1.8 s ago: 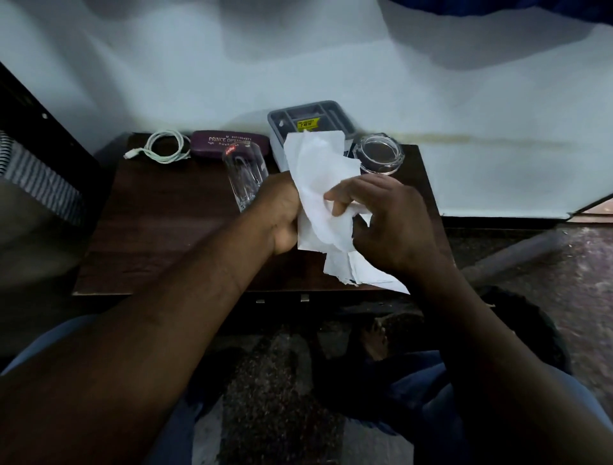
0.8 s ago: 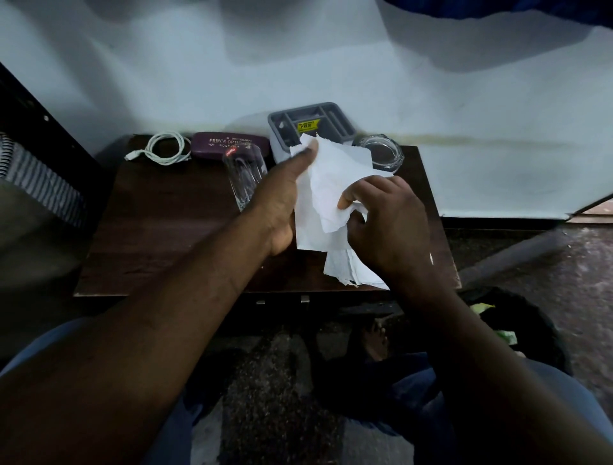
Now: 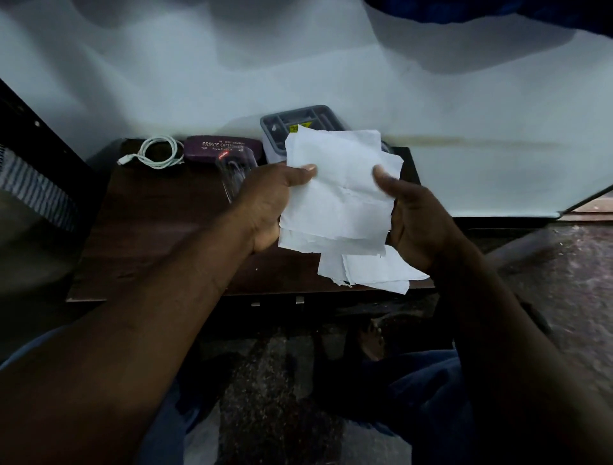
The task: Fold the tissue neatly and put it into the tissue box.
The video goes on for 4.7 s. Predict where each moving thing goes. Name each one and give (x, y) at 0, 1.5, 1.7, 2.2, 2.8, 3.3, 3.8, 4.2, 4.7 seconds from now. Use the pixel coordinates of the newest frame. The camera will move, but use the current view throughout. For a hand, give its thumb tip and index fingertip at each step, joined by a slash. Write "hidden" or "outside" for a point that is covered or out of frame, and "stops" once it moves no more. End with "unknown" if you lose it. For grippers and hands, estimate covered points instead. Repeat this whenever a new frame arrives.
stack of white tissues: (337, 192) (342, 210) (341, 208) (333, 203) (334, 205) (340, 199) (310, 186) (310, 188) (315, 195)
loose white tissue sheets: (369, 268) (369, 268) (369, 268) (369, 268) (369, 268) (369, 268) (369, 268) (366, 252) (371, 271)
left hand: (314, 173)/(318, 174) (314, 195)/(321, 186) (313, 187)/(323, 185) (300, 179)/(312, 175) (313, 186)/(315, 177) (330, 192)/(328, 186) (300, 181)/(296, 174) (300, 180)/(295, 175) (304, 187)/(298, 182)
right hand: (376, 170)/(355, 175) (377, 169)/(376, 162) (380, 165)/(381, 167) (362, 182)/(362, 188) (357, 195)/(367, 187) (356, 207)/(360, 191) (357, 225)/(371, 217) (356, 268)/(360, 257) (343, 258)/(354, 257)

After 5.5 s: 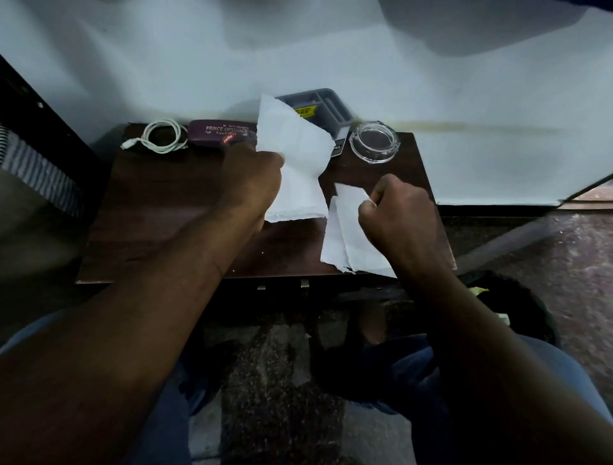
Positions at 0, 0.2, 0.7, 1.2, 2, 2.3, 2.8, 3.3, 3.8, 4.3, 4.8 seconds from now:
stack of white tissues: (295, 161) (294, 161) (301, 167) (298, 168) (313, 193) (315, 203) (344, 188) (363, 184) (352, 212) (341, 222) (343, 182)
loose white tissue sheets: (358, 232) (346, 230) (368, 233) (373, 230) (314, 194) hidden hidden hidden hidden hidden hidden
left hand: (282, 153)/(272, 142) (281, 155)/(275, 143) (289, 155)/(276, 147) (286, 157)/(274, 150) (315, 166)/(319, 183) (334, 152)/(343, 182) (342, 177)/(345, 177) (339, 180)/(336, 173) (320, 233)/(312, 217) (319, 240)/(311, 227) (293, 184)/(295, 169)
right hand: (375, 199)/(377, 201) (367, 207)/(370, 200) (318, 234)/(354, 225) (356, 237)/(366, 233) (334, 189)/(334, 188) (330, 196)/(331, 197) (394, 159)/(380, 182) (375, 201)/(380, 181) (367, 233)/(373, 217) (358, 227)/(364, 214) (363, 185)/(369, 172)

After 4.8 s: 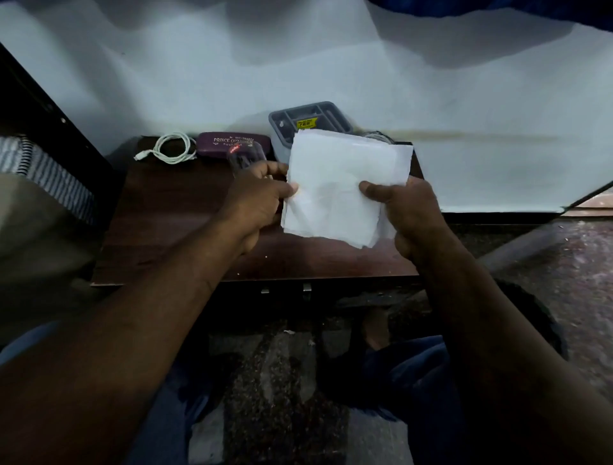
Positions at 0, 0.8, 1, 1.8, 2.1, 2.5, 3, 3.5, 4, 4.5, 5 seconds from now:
stack of white tissues: (342, 188) (348, 189) (345, 191) (350, 204) (347, 203) (361, 207) (346, 210) (336, 179) (340, 163) (346, 173) (347, 182)
left hand: (295, 191)/(296, 176) (323, 157)/(325, 202) (323, 193)/(312, 203) (325, 192)/(319, 198) (318, 202)/(310, 199) (315, 201)/(289, 161) (340, 212)/(336, 182) (322, 179)/(317, 166) (328, 168)/(322, 161) (335, 170)/(325, 160) (327, 172)/(321, 164)
right hand: (361, 191)/(367, 178) (363, 192)/(368, 182) (362, 194)/(367, 183) (369, 199)/(371, 185) (365, 200)/(368, 186) (363, 197)/(370, 195) (353, 200)/(361, 184) (352, 187)/(347, 184) (351, 176)/(361, 161) (356, 184)/(369, 170) (354, 189)/(365, 176)

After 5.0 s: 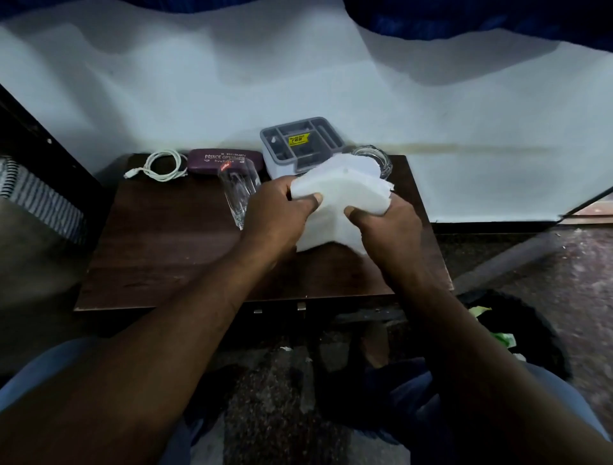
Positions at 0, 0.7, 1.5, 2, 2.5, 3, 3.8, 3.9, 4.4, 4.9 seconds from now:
stack of white tissues: (339, 199) (340, 209) (338, 210) (341, 211) (336, 210) (334, 213) (334, 223) (335, 223) (330, 228) (327, 237)
left hand: (319, 190)/(313, 182) (328, 168)/(331, 169) (330, 188)/(328, 170) (306, 207)/(314, 201) (309, 206)/(308, 198) (308, 198)/(299, 189) (318, 204)/(306, 194) (317, 202)/(306, 192) (313, 200)/(306, 196) (318, 213)/(307, 205)
right hand: (346, 207)/(358, 193) (347, 212)/(356, 196) (351, 213)/(354, 195) (360, 205)/(360, 201) (352, 214)/(356, 200) (349, 212)/(355, 195) (348, 215)/(350, 198) (349, 216)/(351, 199) (336, 217)/(343, 201) (334, 209)/(334, 209)

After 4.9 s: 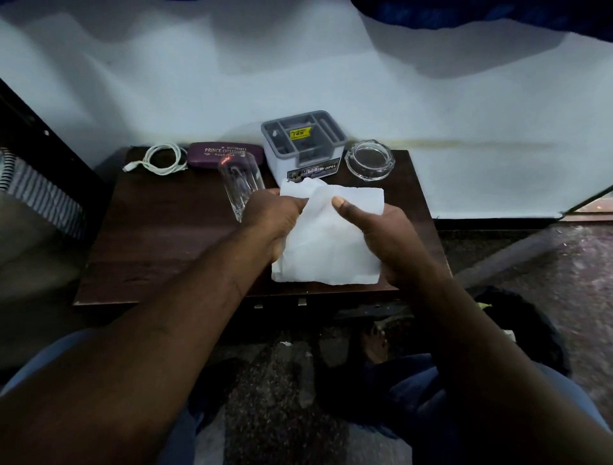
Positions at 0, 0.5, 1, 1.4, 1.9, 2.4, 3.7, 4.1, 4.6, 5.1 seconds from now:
stack of white tissues: (329, 232) (340, 227) (339, 229) (343, 212) (349, 208) (350, 214) (349, 228) (342, 233) (355, 204) (342, 210)
left hand: (320, 208)/(309, 200) (314, 209)/(318, 202) (328, 188)/(326, 194) (333, 191)/(328, 191) (338, 202)/(333, 189) (349, 195)/(333, 181) (341, 198)/(339, 200) (340, 191)/(339, 202) (363, 200)/(358, 184) (333, 193)/(337, 184)
right hand: (336, 204)/(336, 204) (352, 220)/(355, 205) (365, 191)/(352, 201) (357, 211)/(362, 197) (357, 213)/(365, 195) (358, 209)/(369, 190) (364, 202)/(360, 203) (357, 213)/(357, 212) (369, 209)/(363, 203) (388, 177)/(361, 192)

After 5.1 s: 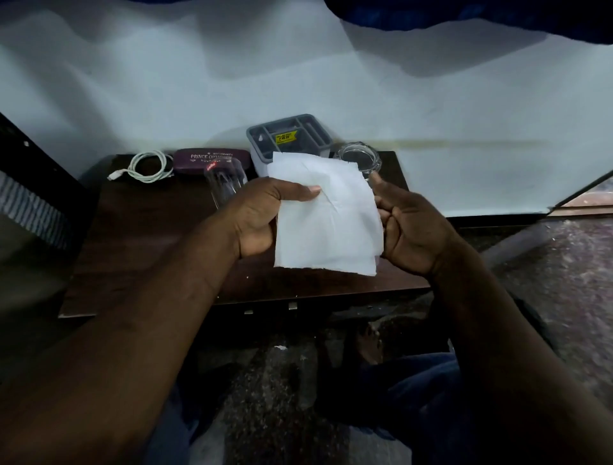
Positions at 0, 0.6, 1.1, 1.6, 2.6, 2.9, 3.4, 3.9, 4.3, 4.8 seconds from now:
stack of white tissues: (328, 213) (342, 181) (340, 187) (336, 192) (330, 201) (332, 199) (328, 194) (330, 177) (313, 179) (299, 179)
left hand: (317, 197)/(322, 188) (314, 187)/(314, 172) (321, 186)/(316, 179) (329, 181)/(316, 175) (326, 199)/(312, 188) (313, 198)/(309, 183) (309, 192)/(303, 182) (295, 187)/(298, 175) (259, 159)/(286, 171) (271, 176)/(264, 155)
right hand: (371, 179)/(347, 194) (358, 192)/(368, 172) (350, 203)/(357, 188) (339, 201)/(352, 187) (333, 212)/(347, 199) (335, 211)/(343, 201) (340, 200)/(344, 188) (353, 202)/(351, 177) (352, 195)/(351, 183) (360, 153)/(334, 168)

